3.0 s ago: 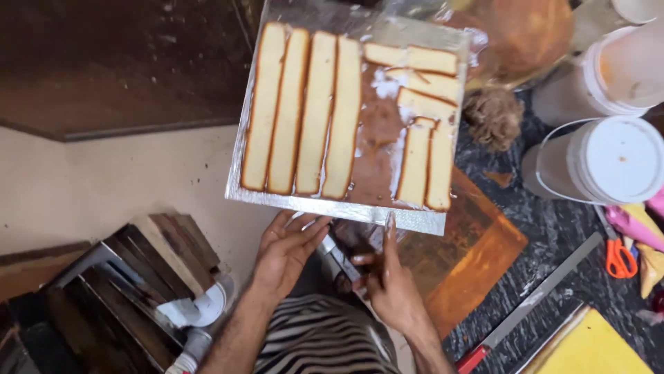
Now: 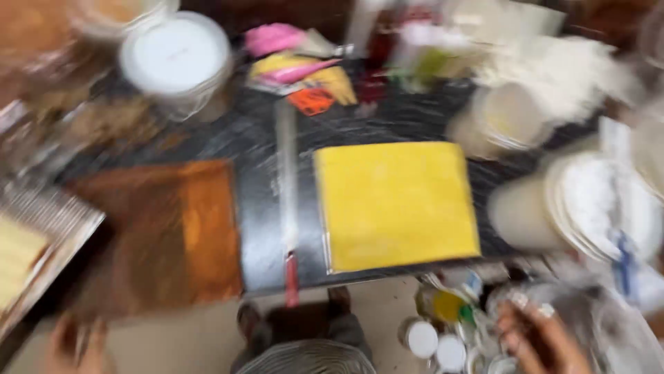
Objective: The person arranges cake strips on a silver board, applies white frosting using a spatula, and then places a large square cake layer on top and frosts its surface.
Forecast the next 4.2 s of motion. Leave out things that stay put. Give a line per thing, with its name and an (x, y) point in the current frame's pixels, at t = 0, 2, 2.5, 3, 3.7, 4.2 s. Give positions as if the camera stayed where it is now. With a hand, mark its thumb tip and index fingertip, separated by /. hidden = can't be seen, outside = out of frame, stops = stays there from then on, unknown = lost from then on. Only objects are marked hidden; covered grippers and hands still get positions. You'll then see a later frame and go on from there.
brown cake sheet with paper backing: (150, 239) (130, 325) outside outside outside outside
left hand: (102, 316)/(76, 313) outside outside outside outside outside

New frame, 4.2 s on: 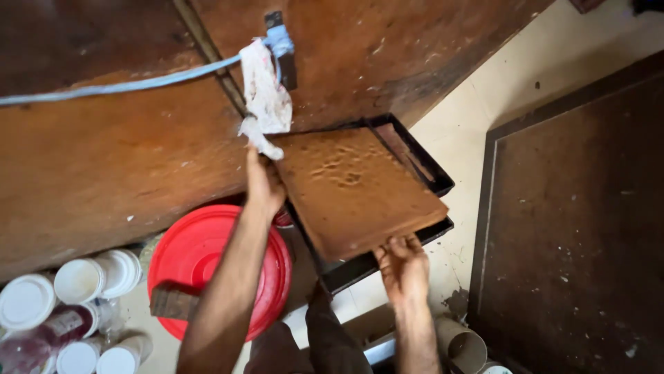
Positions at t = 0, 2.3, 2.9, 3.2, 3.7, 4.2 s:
left hand: (255, 146)/(277, 146) outside outside outside outside outside
right hand: (396, 238)/(398, 219) outside outside outside outside outside

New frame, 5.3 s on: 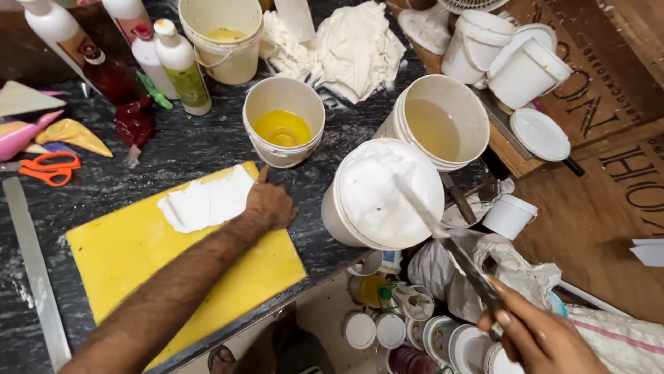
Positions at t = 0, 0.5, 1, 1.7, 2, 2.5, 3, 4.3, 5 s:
blue-handled frosting spatula: (451, 247) (437, 265) (278, 223) (271, 217) (248, 229) (131, 296) (293, 197) (231, 272) (445, 221)
long red-handled knife: (37, 280) (37, 280) (71, 284) (13, 305) outside outside stops
yellow rectangular cake layer: (187, 260) (175, 275) (160, 283) stops
left hand: (297, 213)/(282, 209) (274, 228)/(267, 211) (124, 339)/(109, 331) (60, 370)/(38, 363) outside outside outside outside unknown
right hand: (503, 315)/(495, 280) (461, 288)/(442, 273) (300, 265)/(294, 240) (281, 255)/(280, 235) (256, 269)/(249, 241) (165, 329)/(161, 305) (298, 239)/(301, 222) (265, 305)/(251, 278) (493, 241)/(466, 216)

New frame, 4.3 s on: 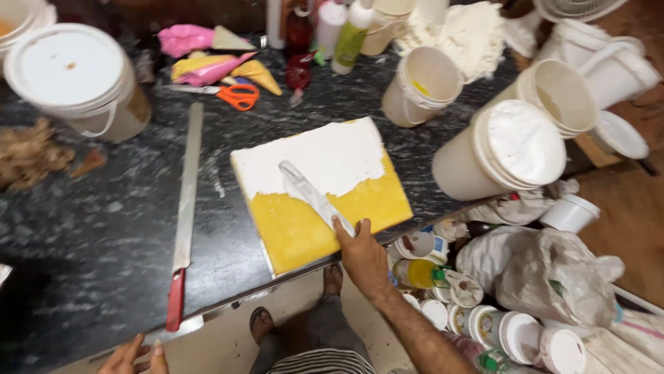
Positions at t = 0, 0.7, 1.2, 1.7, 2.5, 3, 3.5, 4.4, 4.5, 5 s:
blue-handled frosting spatula: (324, 208) (510, 174) (446, 208) (380, 184) (262, 237) (506, 161) (474, 190) (338, 217) (303, 238) (283, 251)
right hand: (351, 237)/(340, 214) (553, 186)/(527, 170) (452, 225)/(445, 206) (387, 227)/(388, 210) (291, 278)/(281, 252) (527, 197)/(523, 175) (483, 192)/(467, 183) (355, 256)/(353, 243) (337, 270)/(331, 256) (312, 293)/(304, 262)

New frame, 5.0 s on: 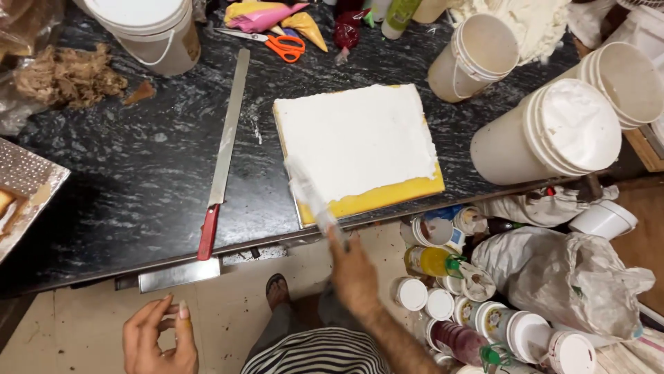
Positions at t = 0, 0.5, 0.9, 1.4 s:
blue-handled frosting spatula: (320, 211) (415, 146) (414, 166) (409, 125)
left hand: (183, 309)/(168, 298) (178, 333)/(162, 324) (235, 282)/(225, 268) (227, 272)/(218, 259)
right hand: (343, 256)/(339, 225) (424, 175)/(423, 157) (446, 186)/(430, 172) (419, 157)/(419, 138)

